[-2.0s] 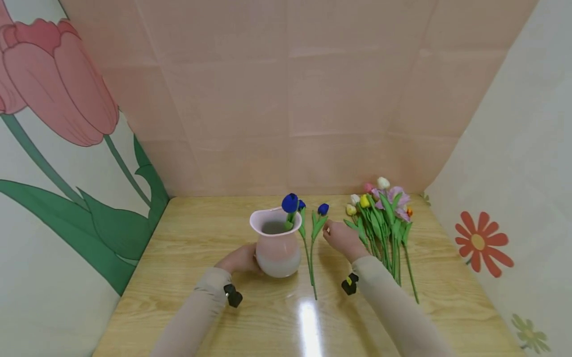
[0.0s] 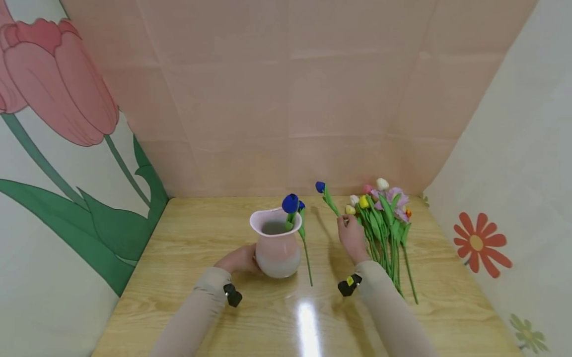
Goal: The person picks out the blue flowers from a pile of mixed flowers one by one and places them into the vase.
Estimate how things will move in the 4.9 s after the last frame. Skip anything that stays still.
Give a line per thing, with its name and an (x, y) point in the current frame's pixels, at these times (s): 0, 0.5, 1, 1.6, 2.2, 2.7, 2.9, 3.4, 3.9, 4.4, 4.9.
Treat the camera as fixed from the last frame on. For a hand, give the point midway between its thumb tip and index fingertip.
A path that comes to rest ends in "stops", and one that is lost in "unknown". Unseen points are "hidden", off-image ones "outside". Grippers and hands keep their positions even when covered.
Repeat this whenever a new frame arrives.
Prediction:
blue tulip: (340, 215) (338, 196) (327, 212) (324, 214) (318, 218) (317, 221) (315, 221) (311, 223) (307, 222) (189, 178) (254, 203)
left hand: (282, 262) (281, 263) (281, 262) (254, 177) (325, 213) (325, 212) (324, 211) (321, 212) (314, 209) (181, 171) (258, 190)
right hand: (354, 217) (354, 200) (342, 215) (338, 216) (333, 219) (333, 223) (344, 207) (346, 202) (347, 242) stops

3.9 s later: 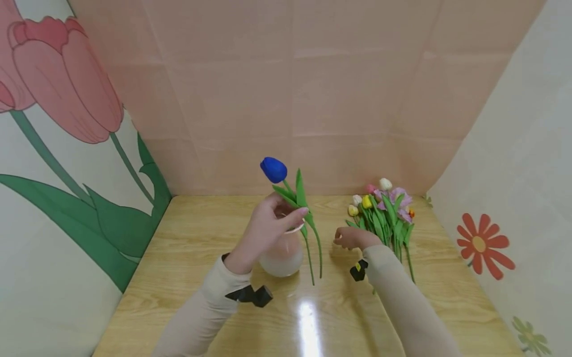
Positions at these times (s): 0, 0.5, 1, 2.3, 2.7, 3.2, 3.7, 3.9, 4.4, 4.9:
blue tulip: (310, 220) (199, 173) (263, 200) (272, 224) (276, 222) stops
left hand: (317, 207) (187, 168) (262, 187) (279, 213) (280, 210) (271, 231) (281, 259) stops
right hand: (350, 242) (350, 243) (351, 242) (348, 243) (348, 243) (348, 243) (347, 243) (347, 244) (332, 235) (326, 240)

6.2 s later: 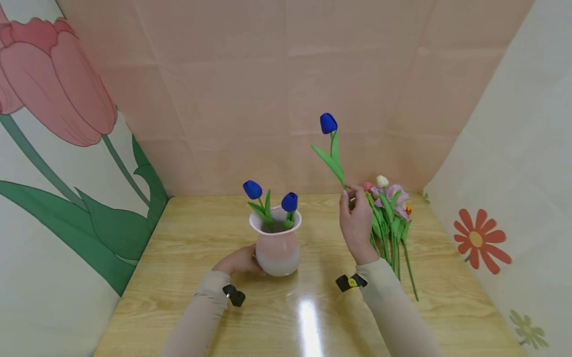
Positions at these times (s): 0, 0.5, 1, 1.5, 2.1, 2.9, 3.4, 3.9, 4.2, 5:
blue tulip: (344, 185) (333, 202) (333, 205) (332, 208) (320, 214) (308, 215) (279, 203) (208, 205) (231, 206) (263, 217)
left hand: (282, 260) (282, 260) (270, 245) (326, 209) (323, 201) (314, 199) (280, 190) (202, 207) (233, 200) (273, 207)
right hand: (358, 189) (349, 206) (349, 209) (348, 213) (337, 219) (349, 207) (353, 241) stops

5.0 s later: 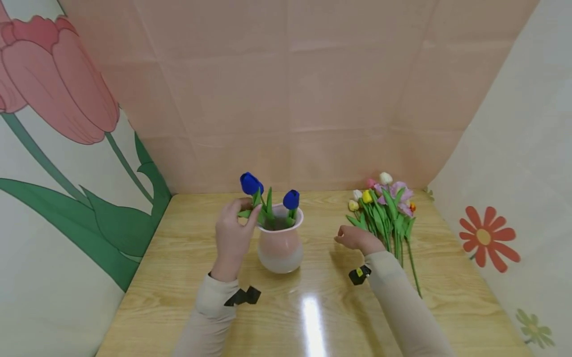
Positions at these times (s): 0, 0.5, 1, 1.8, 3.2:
blue tulip: (270, 216) (270, 216) (270, 216) (270, 216) (284, 195)
blue tulip: (262, 215) (267, 220) (270, 220) (281, 217) (293, 196)
pink and white vase: (280, 241) (280, 241) (280, 241) (280, 241) (290, 220)
left hand: (272, 205) (283, 216) (285, 221) (260, 210) (299, 229)

